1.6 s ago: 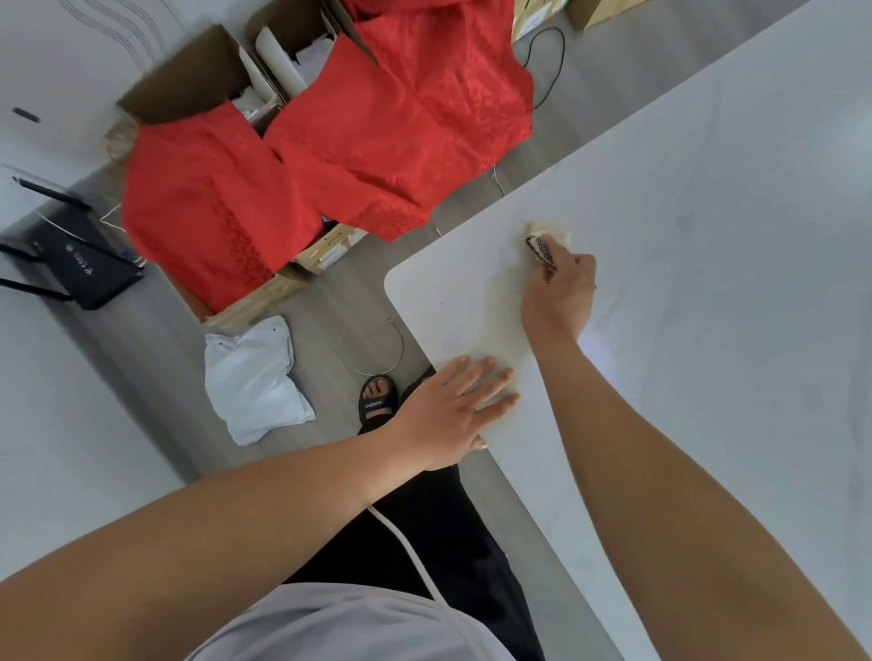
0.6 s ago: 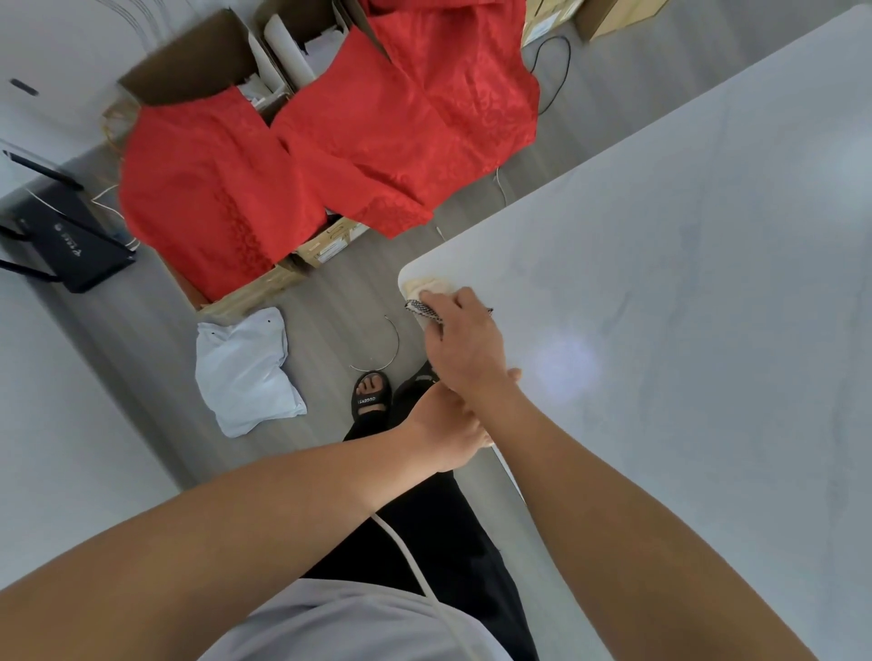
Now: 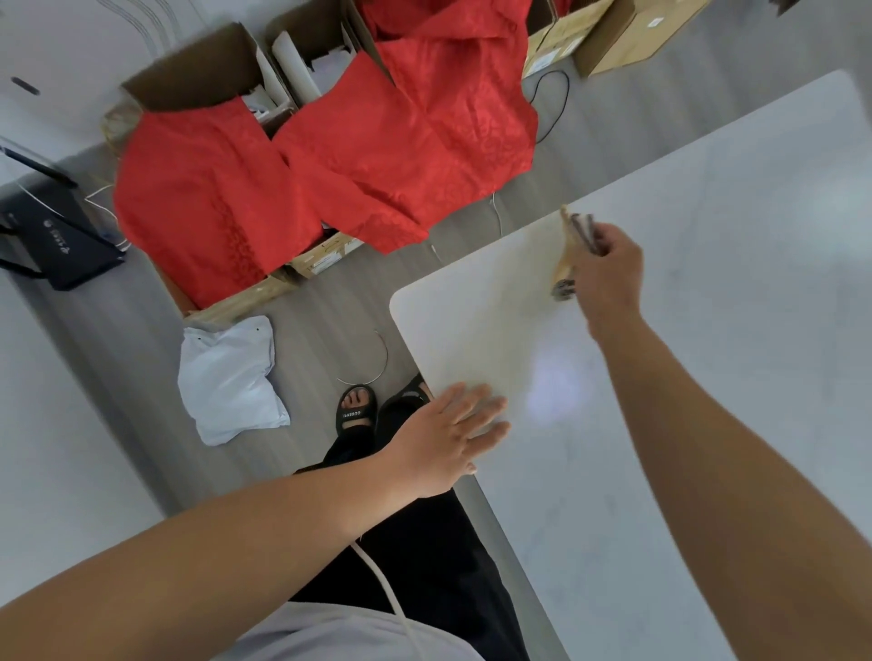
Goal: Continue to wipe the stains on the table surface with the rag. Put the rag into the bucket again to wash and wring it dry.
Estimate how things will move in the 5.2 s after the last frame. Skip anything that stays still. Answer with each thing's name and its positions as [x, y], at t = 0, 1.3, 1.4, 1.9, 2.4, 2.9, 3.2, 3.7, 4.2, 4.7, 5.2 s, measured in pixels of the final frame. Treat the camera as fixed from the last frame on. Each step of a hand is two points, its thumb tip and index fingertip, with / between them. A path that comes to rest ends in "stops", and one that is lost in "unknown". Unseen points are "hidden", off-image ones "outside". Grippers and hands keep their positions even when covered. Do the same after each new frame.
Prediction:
cream rag with dark patterned trim: [571, 253] [458, 270] [484, 258] [386, 322] [586, 504] [582, 623] outside outside outside outside outside
left hand: [476, 460]/[502, 415] [470, 460]/[497, 414] [468, 463]/[496, 416] [423, 486]/[439, 450] [408, 406]/[412, 388] [489, 521]/[495, 479] outside outside outside outside outside
right hand: [574, 238]/[573, 237] [475, 297]/[456, 266] [491, 290]/[480, 253] [399, 332]/[379, 312] [602, 502]/[588, 496] [583, 632]/[600, 616] outside outside outside outside outside

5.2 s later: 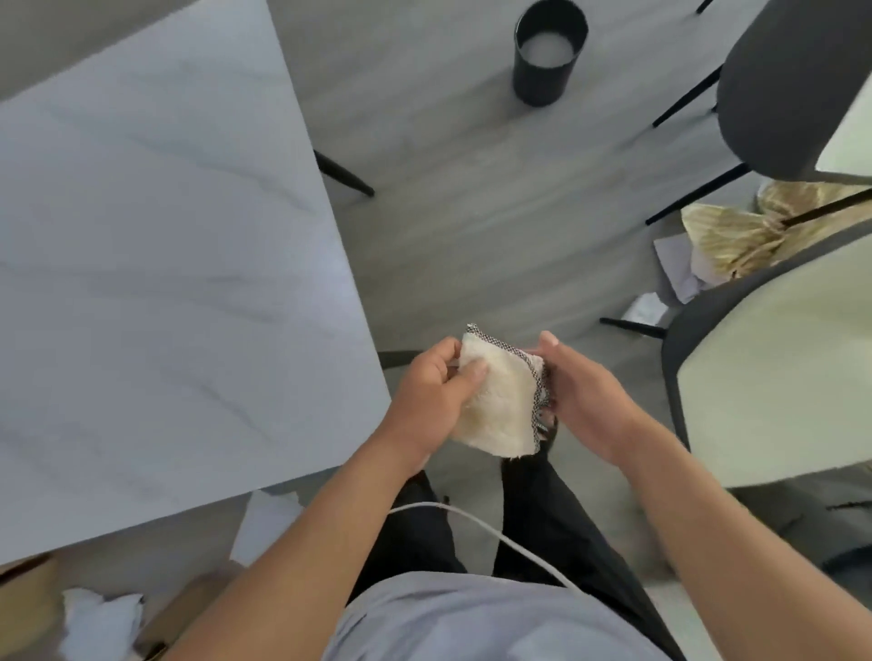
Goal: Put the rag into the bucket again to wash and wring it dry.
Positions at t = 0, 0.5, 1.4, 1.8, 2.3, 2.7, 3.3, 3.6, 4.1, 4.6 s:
cream rag with dark patterned trim: [500, 394] [632, 244] outside outside [541, 34] [544, 81] [540, 67] [540, 60] [547, 45] [563, 24]
left hand: [487, 360]/[492, 360] [586, 236]/[578, 191] outside [553, 0]/outside [535, 33]/[529, 39] [535, 32]/[528, 36] [534, 45]/[526, 48] [537, 40]/[528, 42] [541, 42]/[552, 17] [555, 40]/[556, 38]
right hand: [536, 336]/[500, 362] [664, 211]/[665, 157] outside outside [549, 35]/[547, 32] [546, 76]/[545, 74] [544, 63]/[540, 61] [546, 56]/[543, 55] [548, 54]/[544, 54] [563, 25]/[566, 18]

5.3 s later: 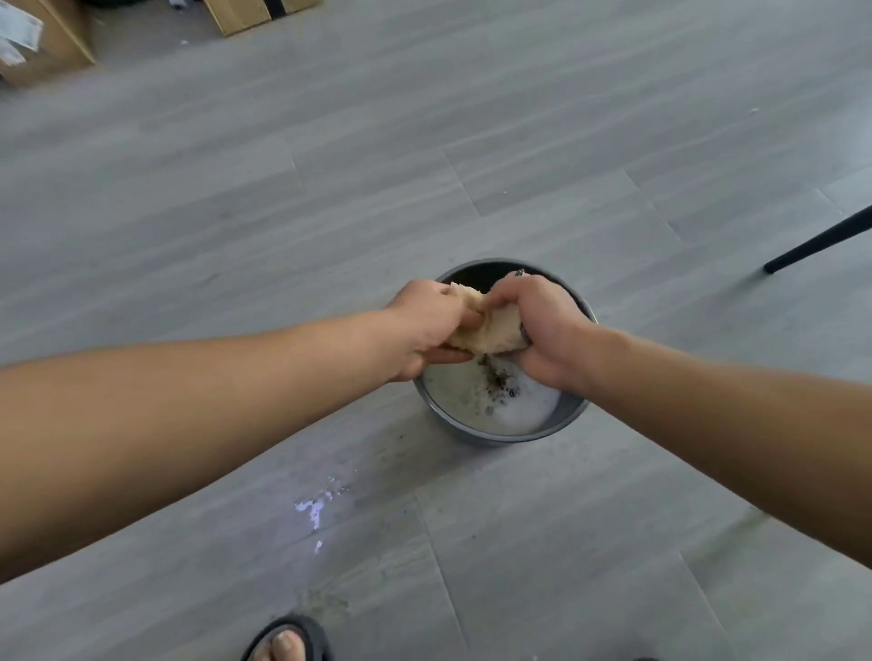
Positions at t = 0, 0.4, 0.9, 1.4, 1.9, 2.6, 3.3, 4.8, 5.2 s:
cream rag with dark patterned trim: [489, 324] [484, 321] [482, 334] [485, 322] [492, 316] [483, 338] [475, 359] [501, 341] [496, 342]
left hand: [477, 327]/[488, 314] [477, 340]/[506, 346] [474, 347]/[486, 327] [440, 327]/[459, 311] [490, 336]/[492, 324] [459, 338]/[494, 350] [465, 368]/[473, 376] [486, 368]/[481, 352] [489, 348]/[480, 342]
right hand: [478, 310]/[495, 304] [490, 288]/[478, 310] [510, 267]/[493, 303] [491, 285]/[477, 305] [498, 301]/[471, 303] [467, 313]/[471, 346] [480, 286]/[485, 334] [481, 354]/[481, 351] [505, 345]/[494, 330]

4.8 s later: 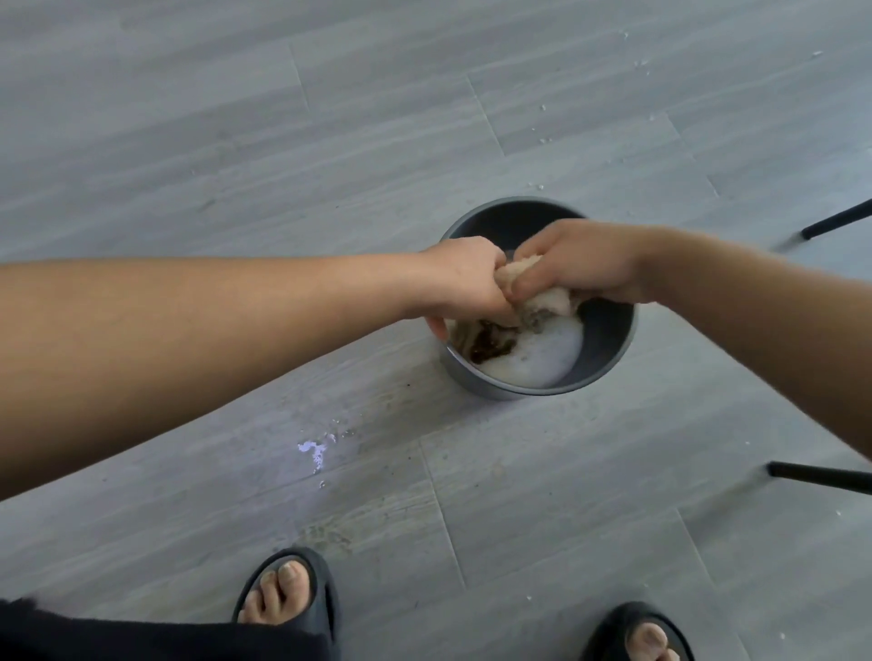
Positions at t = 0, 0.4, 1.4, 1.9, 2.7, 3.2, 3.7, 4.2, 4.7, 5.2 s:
cream rag with dark patterned trim: [531, 289] [525, 289] [487, 337] [512, 309] [509, 329] [507, 341] [516, 342] [530, 337] [538, 271] [522, 305]
left hand: [513, 317]/[507, 299] [516, 296]/[507, 288] [476, 321]/[485, 323] [490, 295]/[492, 277] [492, 310]/[517, 317] [485, 330]/[511, 349] [487, 330]/[503, 348] [496, 339]/[498, 348] [517, 307]/[529, 304] [530, 287]/[517, 311]
right hand: [508, 301]/[509, 299] [536, 293]/[524, 276] [506, 252]/[507, 295] [513, 261]/[492, 285] [494, 255]/[499, 297] [509, 248]/[512, 290] [475, 255]/[498, 294] [501, 262]/[507, 317] [543, 259]/[511, 252] [504, 257]/[501, 266]

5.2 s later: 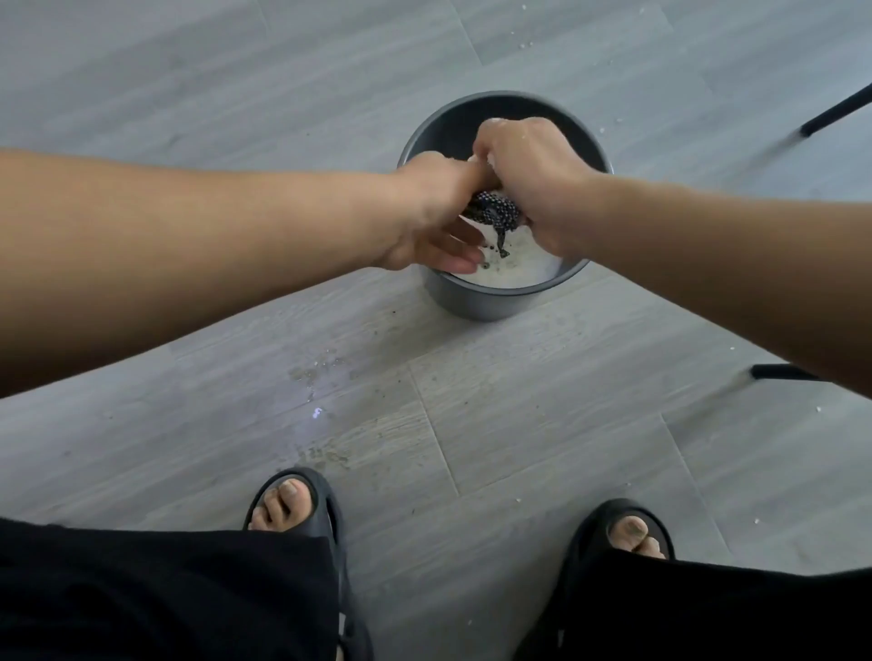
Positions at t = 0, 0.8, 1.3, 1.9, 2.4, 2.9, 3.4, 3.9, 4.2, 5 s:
cream rag with dark patterned trim: [495, 202] [490, 246] [497, 180] [527, 174] [509, 184] [494, 193] [481, 200] hidden hidden hidden
left hand: [501, 181]/[491, 212] [477, 233]/[488, 239] [469, 179]/[467, 172] [425, 139]/[409, 176] [426, 139]/[411, 165] [428, 141]/[410, 162] [433, 119]/[414, 134] unknown
right hand: [473, 149]/[470, 160] [451, 159]/[467, 192] [458, 146]/[443, 149] [495, 61]/[515, 124] [472, 160]/[491, 158] [484, 164]/[502, 175] [438, 157]/[453, 195] unknown

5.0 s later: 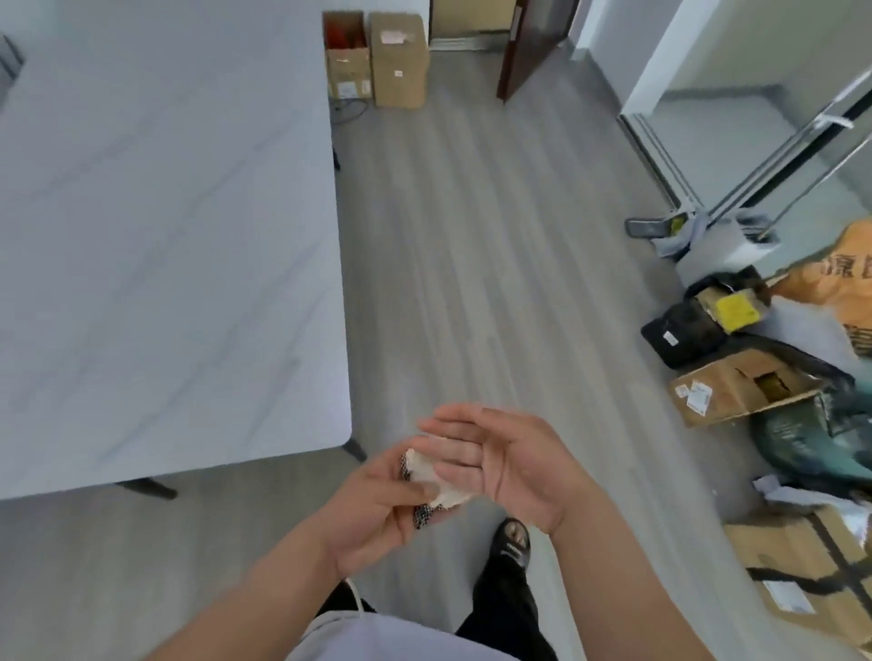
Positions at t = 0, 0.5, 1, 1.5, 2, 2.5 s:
cream rag with dark patterned trim: [433, 484] [489, 364] [382, 325] [335, 379] [336, 411] [333, 419]
left hand: [447, 491]/[458, 450] [462, 401]/[452, 383] [331, 332]/[350, 322] [319, 405]/[328, 402] [334, 434]/[337, 440] [390, 423]/[351, 424]
right hand: [469, 408]/[441, 418] [492, 341]/[478, 345] [373, 315]/[364, 333] [324, 364]/[319, 375] [327, 390]/[321, 394] [370, 394]/[346, 409]

